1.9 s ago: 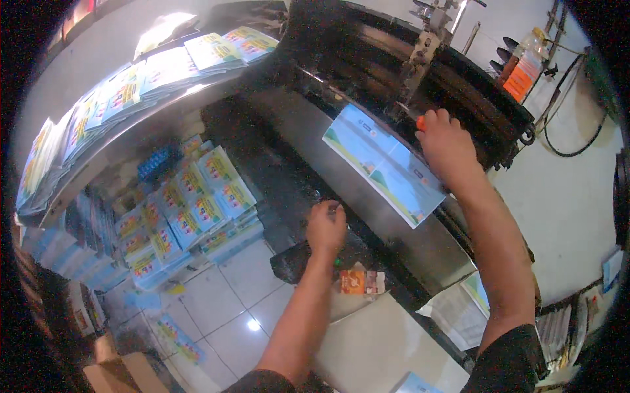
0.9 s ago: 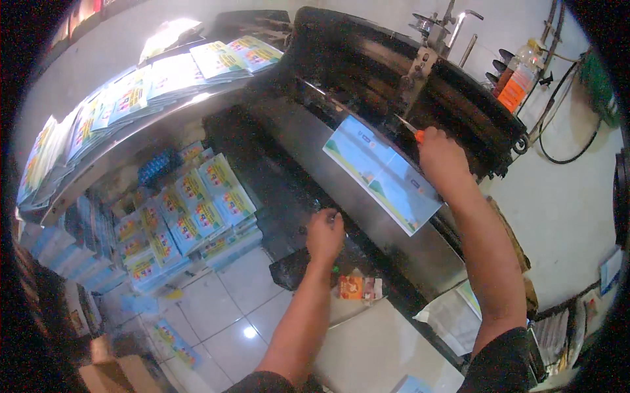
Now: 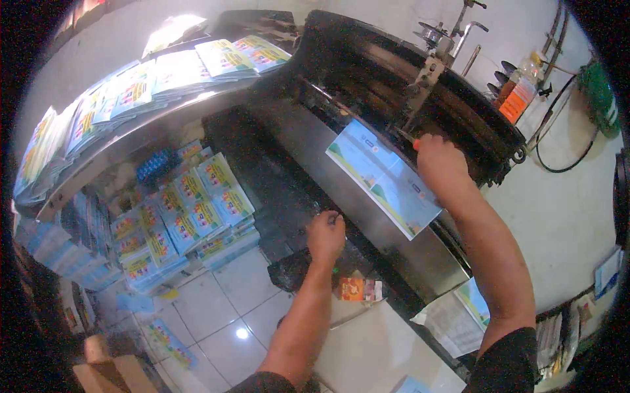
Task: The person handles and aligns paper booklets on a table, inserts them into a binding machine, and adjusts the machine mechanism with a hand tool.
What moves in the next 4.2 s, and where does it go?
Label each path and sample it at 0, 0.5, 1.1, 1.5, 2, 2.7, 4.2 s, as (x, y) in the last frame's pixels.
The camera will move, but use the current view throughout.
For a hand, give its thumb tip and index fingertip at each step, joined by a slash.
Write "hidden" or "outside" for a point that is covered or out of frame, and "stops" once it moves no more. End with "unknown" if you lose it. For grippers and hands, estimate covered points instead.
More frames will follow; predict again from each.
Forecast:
orange-handled pliers: (416, 143) (418, 143) (418, 143) (415, 149) (426, 153) (422, 143) (403, 137)
small dark metal tool: (332, 219) (333, 218) (331, 220) (333, 218) (372, 144) (366, 146) (367, 148)
left hand: (340, 217)/(334, 215) (340, 217)/(334, 213) (338, 216)/(331, 213) (342, 216)/(335, 213) (379, 140)/(370, 137) (376, 143)/(381, 144) (378, 144)/(384, 145)
right hand: (424, 149)/(430, 147) (423, 152)/(430, 151) (426, 149)/(431, 147) (423, 163)/(426, 153) (429, 169)/(437, 160) (421, 159)/(427, 147) (401, 152)/(406, 147)

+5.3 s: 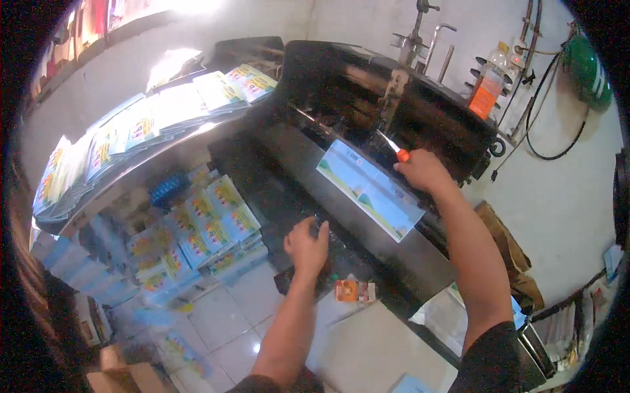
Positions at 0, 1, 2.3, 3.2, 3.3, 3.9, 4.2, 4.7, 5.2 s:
orange-handled pliers: (403, 155) (400, 151) (397, 152) (394, 149) stops
right hand: (396, 168)/(411, 168) (395, 162)/(409, 161) (405, 159)/(411, 155) (403, 154)/(409, 153) (402, 150)/(407, 150) (404, 152)/(407, 151) (402, 153)/(405, 153) (402, 158)/(407, 158) (399, 155)/(406, 158)

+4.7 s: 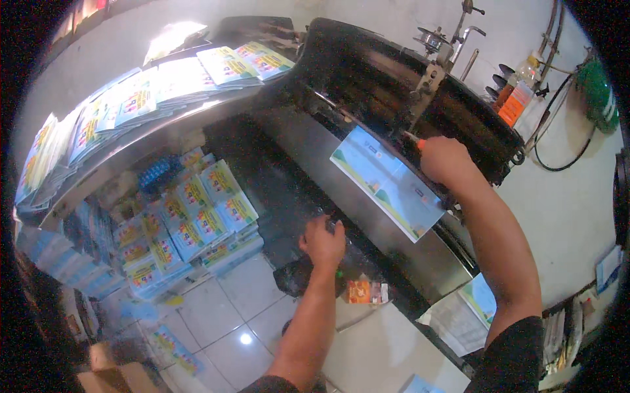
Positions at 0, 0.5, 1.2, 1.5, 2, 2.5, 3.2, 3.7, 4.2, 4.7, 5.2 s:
orange-handled pliers: (420, 143) (417, 144) (417, 146) (420, 145) (418, 143) (421, 145) (432, 146) (434, 138) (433, 141) (429, 140) (424, 152)
right hand: (428, 155)/(431, 156) (424, 152)/(429, 155) (424, 157)/(428, 158) (425, 154)/(429, 156) (426, 156)/(428, 156) (428, 159)/(431, 158) (440, 157)/(447, 155) (442, 148)/(447, 144) (435, 152)/(446, 149) (436, 149)/(443, 146) (431, 163)/(436, 162)

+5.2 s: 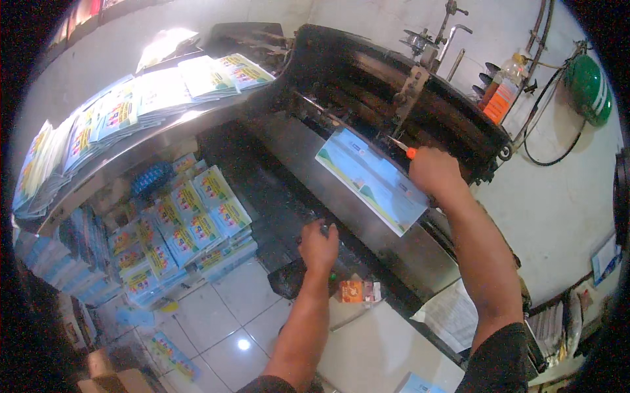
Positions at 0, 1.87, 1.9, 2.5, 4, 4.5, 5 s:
orange-handled pliers: (411, 152) (402, 142) (403, 142) (401, 140) (405, 141) (375, 347) (372, 345)
left hand: (332, 227)/(320, 222) (332, 226)/(320, 221) (332, 226)/(320, 221) (333, 227)/(323, 222) (333, 227)/(322, 221) (333, 233)/(322, 226) (332, 203)/(328, 197)
right hand: (418, 163)/(422, 162) (411, 152)/(415, 154) (412, 151)/(415, 153) (409, 153)/(413, 155) (414, 155)/(417, 158) (373, 356)/(376, 342) (371, 351)/(367, 341)

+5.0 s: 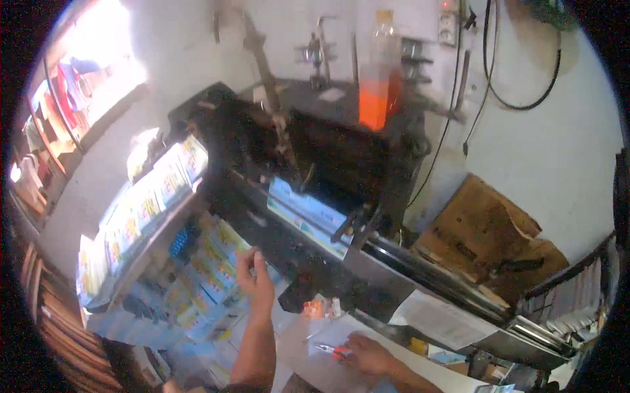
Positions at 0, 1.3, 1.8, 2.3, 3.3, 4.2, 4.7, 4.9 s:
light blue booklet: (407, 390) (407, 390) (407, 390) outside (465, 287) (452, 294) stops
left hand: (257, 256)/(257, 251) (323, 90)/(323, 83) (259, 298)/(256, 286) (294, 318)/(287, 309) (295, 322)/(289, 315) (299, 327)/(293, 319) (302, 328)/(296, 321) (303, 329)/(298, 322)
right hand: (340, 356)/(342, 347) (414, 382)/(422, 370) outside/(417, 389) outside (455, 302)/(458, 288) outside outside outside

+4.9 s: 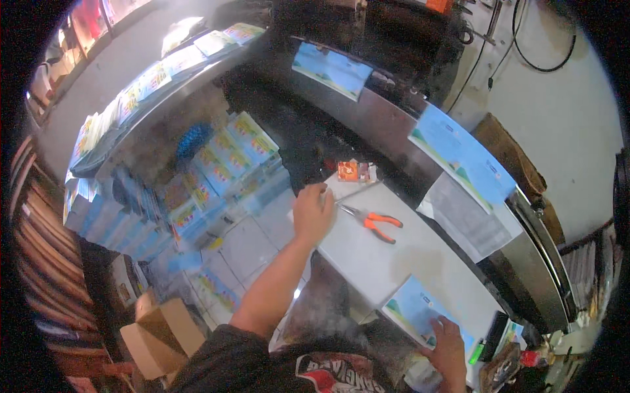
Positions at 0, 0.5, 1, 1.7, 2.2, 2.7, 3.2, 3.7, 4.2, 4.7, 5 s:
light blue booklet: (425, 317) (426, 316) (425, 314) (479, 287) (483, 177) (429, 129) (429, 129) (429, 129) (433, 130) stops
left hand: (330, 195)/(324, 188) (329, 195)/(325, 188) (329, 195)/(324, 188) (330, 194)/(325, 188) (331, 194)/(327, 189) (332, 195)/(328, 189) (331, 195)/(326, 189) (401, 145)/(397, 148) (418, 130)/(416, 132) (426, 131)/(425, 134) (422, 133)/(421, 135)
right hand: (421, 350)/(436, 323) (426, 347)/(438, 320) (425, 347)/(438, 320) (518, 293)/(522, 284) (481, 207)/(479, 196) (447, 302)/(461, 285) (448, 300)/(461, 285) (445, 300)/(460, 287) (445, 300)/(458, 288) (447, 301)/(462, 285) (450, 302)/(464, 287)

